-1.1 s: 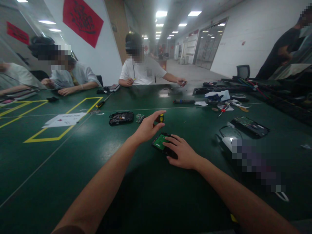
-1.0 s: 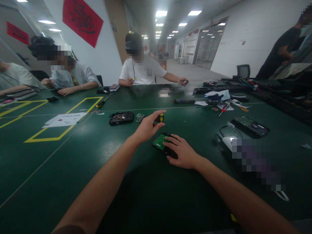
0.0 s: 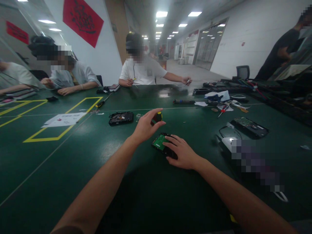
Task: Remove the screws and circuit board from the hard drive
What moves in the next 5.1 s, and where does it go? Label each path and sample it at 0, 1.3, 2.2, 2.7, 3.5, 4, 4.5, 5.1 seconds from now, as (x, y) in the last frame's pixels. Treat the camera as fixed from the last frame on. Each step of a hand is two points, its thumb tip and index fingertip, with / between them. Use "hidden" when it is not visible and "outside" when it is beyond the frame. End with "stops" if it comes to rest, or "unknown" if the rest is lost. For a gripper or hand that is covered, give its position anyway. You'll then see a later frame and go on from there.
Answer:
black and yellow screwdriver: (158, 118) (192, 133) (186, 138) (190, 134) (177, 127) (179, 129) (183, 134) (179, 137)
left hand: (164, 122)/(163, 109) (161, 146)/(156, 135) (160, 146)/(156, 133) (169, 152)/(165, 140) (176, 156)/(171, 139) (163, 157)/(169, 141) (178, 158)/(175, 141) (160, 150)/(167, 137)
right hand: (168, 159)/(163, 144) (186, 131)/(187, 136) (181, 139)/(183, 144) (186, 138)/(183, 138) (171, 129)/(170, 130) (174, 131)/(174, 132) (181, 136)/(181, 138) (175, 140)/(175, 141)

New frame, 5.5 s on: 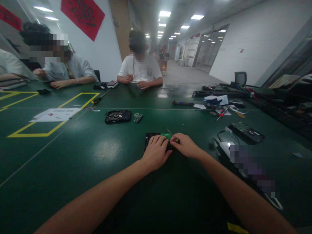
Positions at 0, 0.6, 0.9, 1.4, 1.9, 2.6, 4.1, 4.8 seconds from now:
black and yellow screwdriver: (175, 138) (175, 139) (179, 136) (191, 126) (188, 123) (187, 122) (187, 121) (191, 121)
left hand: (172, 150)/(171, 141) (170, 150)/(171, 141) (170, 150)/(171, 141) (171, 151)/(171, 140) (170, 152)/(170, 139) (170, 151)/(162, 136) stops
right hand: (172, 142)/(172, 143) (172, 141)/(172, 142) (177, 140)/(175, 139) (188, 129)/(187, 128) (186, 125)/(184, 124) (186, 125)/(185, 125) (185, 124)/(185, 124) (186, 123)/(187, 123)

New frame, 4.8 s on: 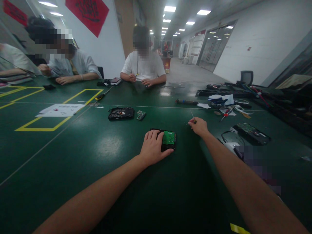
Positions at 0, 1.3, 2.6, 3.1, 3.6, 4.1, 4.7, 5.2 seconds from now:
black and yellow screwdriver: (195, 120) (190, 121) (188, 126) (173, 131) (171, 132) (175, 130) (185, 130) (190, 134)
black hard drive with green circuit board: (162, 140) (162, 139) (163, 140) (164, 140) (164, 139) (165, 140) (167, 140) (168, 142)
left hand: (172, 150)/(166, 133) (172, 149)/(166, 134) (172, 152)/(166, 134) (170, 152)/(168, 136) (170, 150)/(166, 138) (169, 151)/(166, 138) (171, 155)/(167, 134) (171, 158)/(164, 137)
right hand: (189, 122)/(190, 122) (185, 123)/(187, 121) (182, 128)/(181, 128) (170, 135)/(170, 135) (169, 135)/(169, 136) (172, 134)/(172, 134) (178, 132)/(178, 133) (182, 135)/(182, 136)

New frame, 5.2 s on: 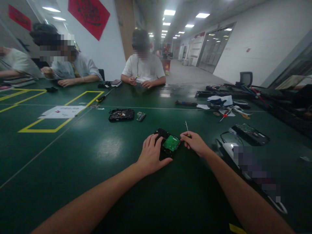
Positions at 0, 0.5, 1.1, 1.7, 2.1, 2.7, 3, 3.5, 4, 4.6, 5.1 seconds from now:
black and yellow screwdriver: (189, 135) (193, 131) (195, 126) (186, 130) (189, 130) (192, 126) (196, 124) (190, 125) (189, 125) (191, 124) (184, 128)
left hand: (170, 158)/(163, 137) (174, 158)/(163, 133) (173, 157)/(164, 134) (171, 156)/(164, 132) (169, 160)/(166, 133) (169, 165)/(170, 135) (170, 165)/(165, 135) (167, 159)/(165, 132) (169, 161)/(173, 146) (170, 158)/(175, 149) (168, 155)/(173, 147)
right hand: (181, 135)/(181, 136) (187, 131)/(189, 129) (190, 124)/(190, 120) (183, 131)/(185, 122) (184, 130)/(186, 127) (189, 128)/(193, 119) (191, 126)/(199, 116) (188, 129)/(190, 116) (186, 131)/(190, 117) (186, 129)/(196, 116) (180, 133)/(188, 120)

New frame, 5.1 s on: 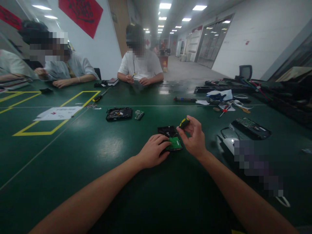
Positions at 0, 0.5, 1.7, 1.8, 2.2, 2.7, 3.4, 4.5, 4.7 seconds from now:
right hand: (179, 130)/(187, 117) (178, 131)/(186, 117) (181, 129)/(183, 116) (180, 130)/(182, 116) stops

